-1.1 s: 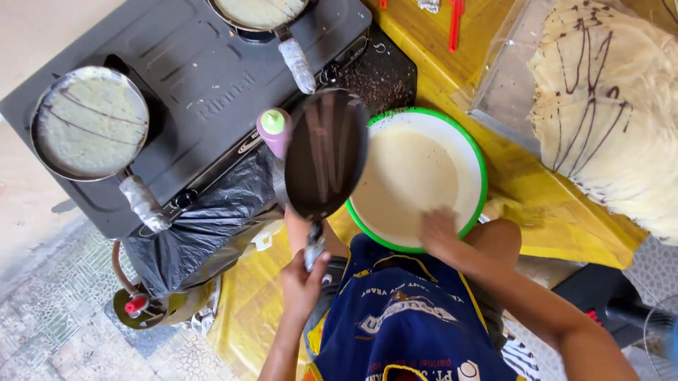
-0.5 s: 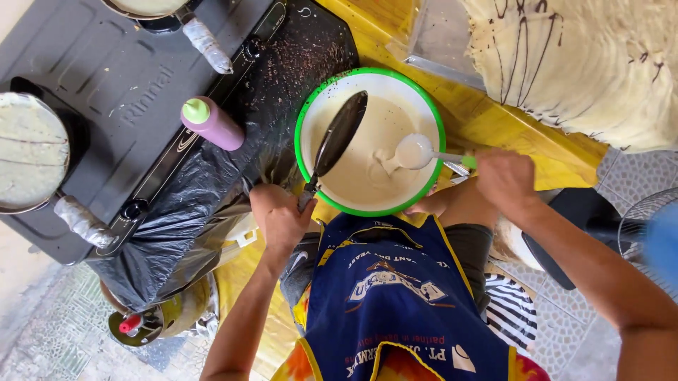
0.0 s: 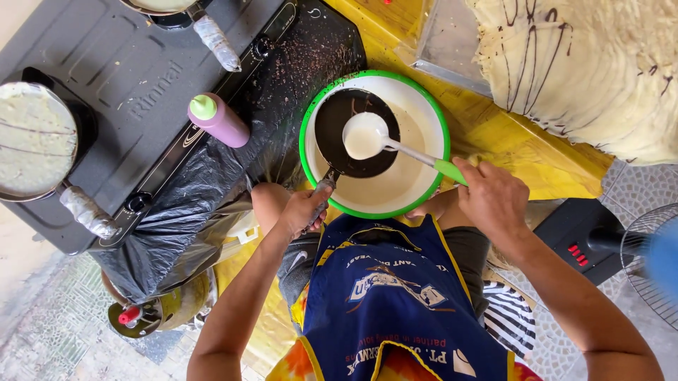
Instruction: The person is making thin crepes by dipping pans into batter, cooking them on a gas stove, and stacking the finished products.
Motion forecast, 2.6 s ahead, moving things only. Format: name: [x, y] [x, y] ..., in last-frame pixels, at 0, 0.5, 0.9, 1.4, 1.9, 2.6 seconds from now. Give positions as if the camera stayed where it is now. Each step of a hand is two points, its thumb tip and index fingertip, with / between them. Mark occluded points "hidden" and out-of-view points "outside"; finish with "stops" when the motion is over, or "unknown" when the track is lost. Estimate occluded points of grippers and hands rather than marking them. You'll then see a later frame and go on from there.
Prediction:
small black frying pan: [354, 138] [340, 132] [356, 95] [392, 147] [398, 140] [372, 145]
ladle with green handle: [398, 146] [397, 111] [395, 133] [419, 129] [431, 122] [411, 189]
left hand: [332, 188]/[327, 207] [322, 198]/[330, 214] [352, 181]/[357, 195] [365, 198]/[356, 214] [362, 203]/[358, 219] [318, 203]/[302, 193]
right hand: [467, 187]/[459, 166] [470, 163]/[461, 138] [477, 186]/[463, 165] [467, 181]/[468, 158] [480, 179]/[483, 158] [438, 205]/[437, 206]

